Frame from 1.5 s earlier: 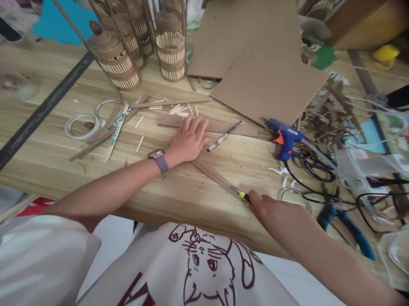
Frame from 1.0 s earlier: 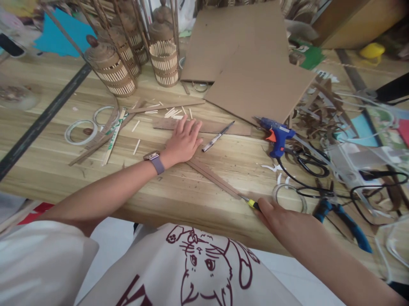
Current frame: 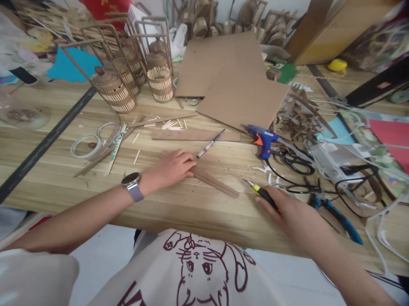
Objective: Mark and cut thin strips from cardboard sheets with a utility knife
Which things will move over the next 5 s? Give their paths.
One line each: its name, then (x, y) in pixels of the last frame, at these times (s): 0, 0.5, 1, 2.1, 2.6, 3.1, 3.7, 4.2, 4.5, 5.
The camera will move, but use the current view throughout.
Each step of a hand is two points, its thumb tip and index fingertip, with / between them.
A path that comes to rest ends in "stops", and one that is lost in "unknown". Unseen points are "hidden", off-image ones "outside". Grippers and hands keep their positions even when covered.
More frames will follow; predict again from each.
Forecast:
yellow and black utility knife: (263, 194) (231, 187) (227, 190) (209, 188) (261, 199) (248, 197) (230, 195) (231, 192) (229, 189) (225, 185)
narrow cardboard strip: (202, 176) (200, 183) (199, 185) (198, 189) (197, 189) (197, 193) (197, 191) (200, 191) (198, 188) (206, 190)
thin cardboard sliver: hidden hidden hidden hidden (198, 183) (199, 176) (194, 163) stops
left hand: (193, 171)/(194, 165) (188, 182)/(188, 185) (185, 188)/(187, 190) (184, 192)/(189, 188) (182, 192)/(188, 189) (184, 191)/(184, 193) (177, 173)/(180, 171) (175, 180)/(180, 179) (161, 169)/(165, 162) (167, 176)/(172, 174)
right hand: (257, 197)/(261, 198) (229, 191)/(229, 189) (229, 193)/(231, 196) (224, 190)/(227, 192) (273, 202)/(272, 203) unknown

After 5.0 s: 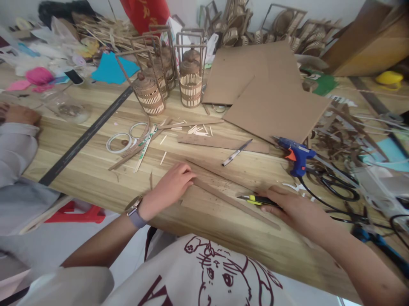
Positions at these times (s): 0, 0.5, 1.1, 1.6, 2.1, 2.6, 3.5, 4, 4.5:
yellow and black utility knife: (261, 201) (271, 195) stops
black and clear pen: (236, 153) (236, 153) (230, 156) (301, 220) (271, 231) (273, 230) (273, 230) hidden hidden
wide cardboard strip: (223, 143) (223, 143) (229, 138) (232, 203) (226, 205) (227, 205) (225, 208) hidden hidden
narrow cardboard strip: (229, 200) (233, 200) (229, 199) (229, 199) (229, 199) (229, 199) (229, 199) (229, 199) (202, 176)
left hand: (191, 180)/(195, 179) (200, 174)/(202, 172) (201, 134)/(200, 136) (199, 175)/(204, 177) (198, 202)/(205, 185) (197, 205)/(201, 188) (195, 203)/(199, 189) (200, 185)/(202, 183) (188, 200)/(180, 204)
right hand: (261, 202)/(256, 199) (258, 183)/(258, 186) (240, 153)/(236, 156) (280, 218)/(280, 212) (264, 233)/(259, 227) (270, 236)/(261, 227) (273, 239)/(260, 230) unknown

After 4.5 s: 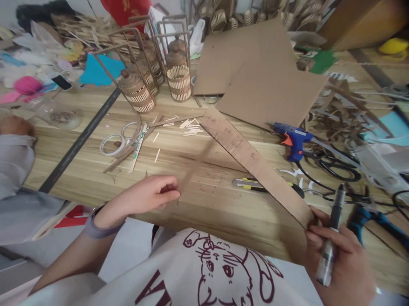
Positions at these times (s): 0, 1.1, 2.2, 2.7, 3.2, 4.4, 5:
black and clear pen: hidden (293, 219) (271, 216) (296, 234) hidden (283, 223) (272, 210)
wide cardboard strip: hidden (225, 180) (218, 196) (228, 198) (223, 196) (224, 200) (219, 195)
narrow cardboard strip: (195, 170) (196, 183) hidden (237, 222) hidden (225, 196) (218, 194)
left hand: (183, 195)/(175, 200) (213, 206)/(215, 201) (188, 196)/(188, 180) (176, 191)/(180, 171) (170, 176)/(176, 175) (187, 193)/(192, 186) (186, 191)/(192, 187)

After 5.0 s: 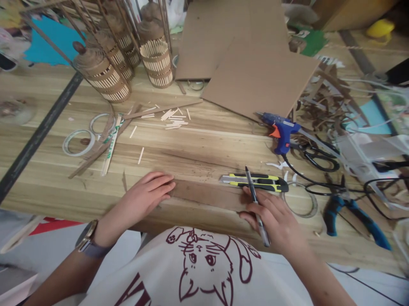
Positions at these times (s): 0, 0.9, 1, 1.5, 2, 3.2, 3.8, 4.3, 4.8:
left hand: (169, 193)/(176, 186) (168, 192)/(177, 186) (168, 193)/(178, 186) (167, 195)/(176, 187) (168, 195)/(176, 187) (169, 193)/(178, 187) (165, 194)/(183, 186) (179, 196)/(191, 188) (182, 201)/(194, 189)
right hand: (243, 211)/(246, 211) (241, 209)/(246, 209) (241, 208)/(245, 209) (242, 208)/(242, 205) stops

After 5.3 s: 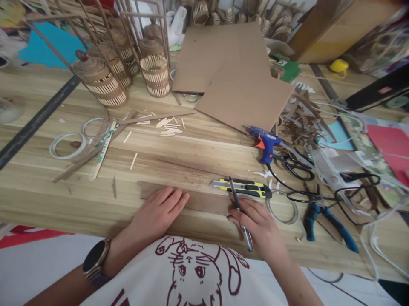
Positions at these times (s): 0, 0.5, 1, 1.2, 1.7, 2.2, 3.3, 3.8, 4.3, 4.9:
black and clear pen: (240, 213) (256, 217) (208, 189) (201, 200) (200, 204) (200, 205) (198, 206) (208, 189) (205, 179) (202, 174)
right hand: (232, 216)/(229, 213) (239, 208)/(232, 200) (192, 186)/(191, 186) (189, 199)/(184, 199) (193, 206)/(188, 202) (193, 205)/(189, 204) (192, 207)/(188, 204) (202, 190)/(194, 184) (186, 180)/(187, 184) (184, 178)/(184, 183)

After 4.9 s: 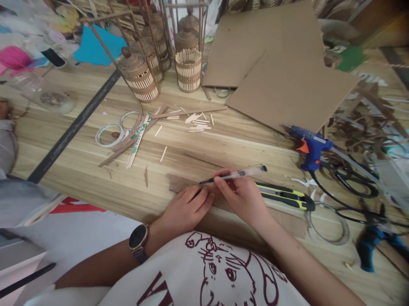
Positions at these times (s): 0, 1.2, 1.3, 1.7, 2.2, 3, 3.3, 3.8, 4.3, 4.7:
black and clear pen: (234, 175) (267, 188) (268, 188) (301, 219) (273, 227) (274, 233) (274, 239) (279, 240) (273, 232) (272, 229)
wide cardboard strip: (224, 204) (231, 205) (231, 204) (233, 205) (232, 204) (229, 204) (228, 206) (230, 213) (229, 207) (233, 206)
narrow cardboard strip: (220, 198) (230, 200) (231, 200) (233, 200) (232, 199) (229, 198) (227, 196) (228, 196) (228, 198) (230, 194)
left hand: (203, 205)/(213, 195) (207, 203)/(221, 194) (207, 203)/(222, 194) (205, 203)/(224, 196) (204, 204)/(223, 195) (206, 203)/(219, 195) (207, 207)/(214, 193) (223, 233)/(211, 195) (209, 211)/(212, 196) (214, 211)/(213, 194)
right hand: (214, 177)/(213, 181) (246, 188)/(248, 203) (246, 188)/(247, 201) (265, 199)/(257, 198) (257, 222)/(257, 215) (262, 225)/(255, 218) (266, 226)/(258, 224) (265, 232)/(260, 229) (262, 229)/(255, 221) (263, 232)/(253, 220)

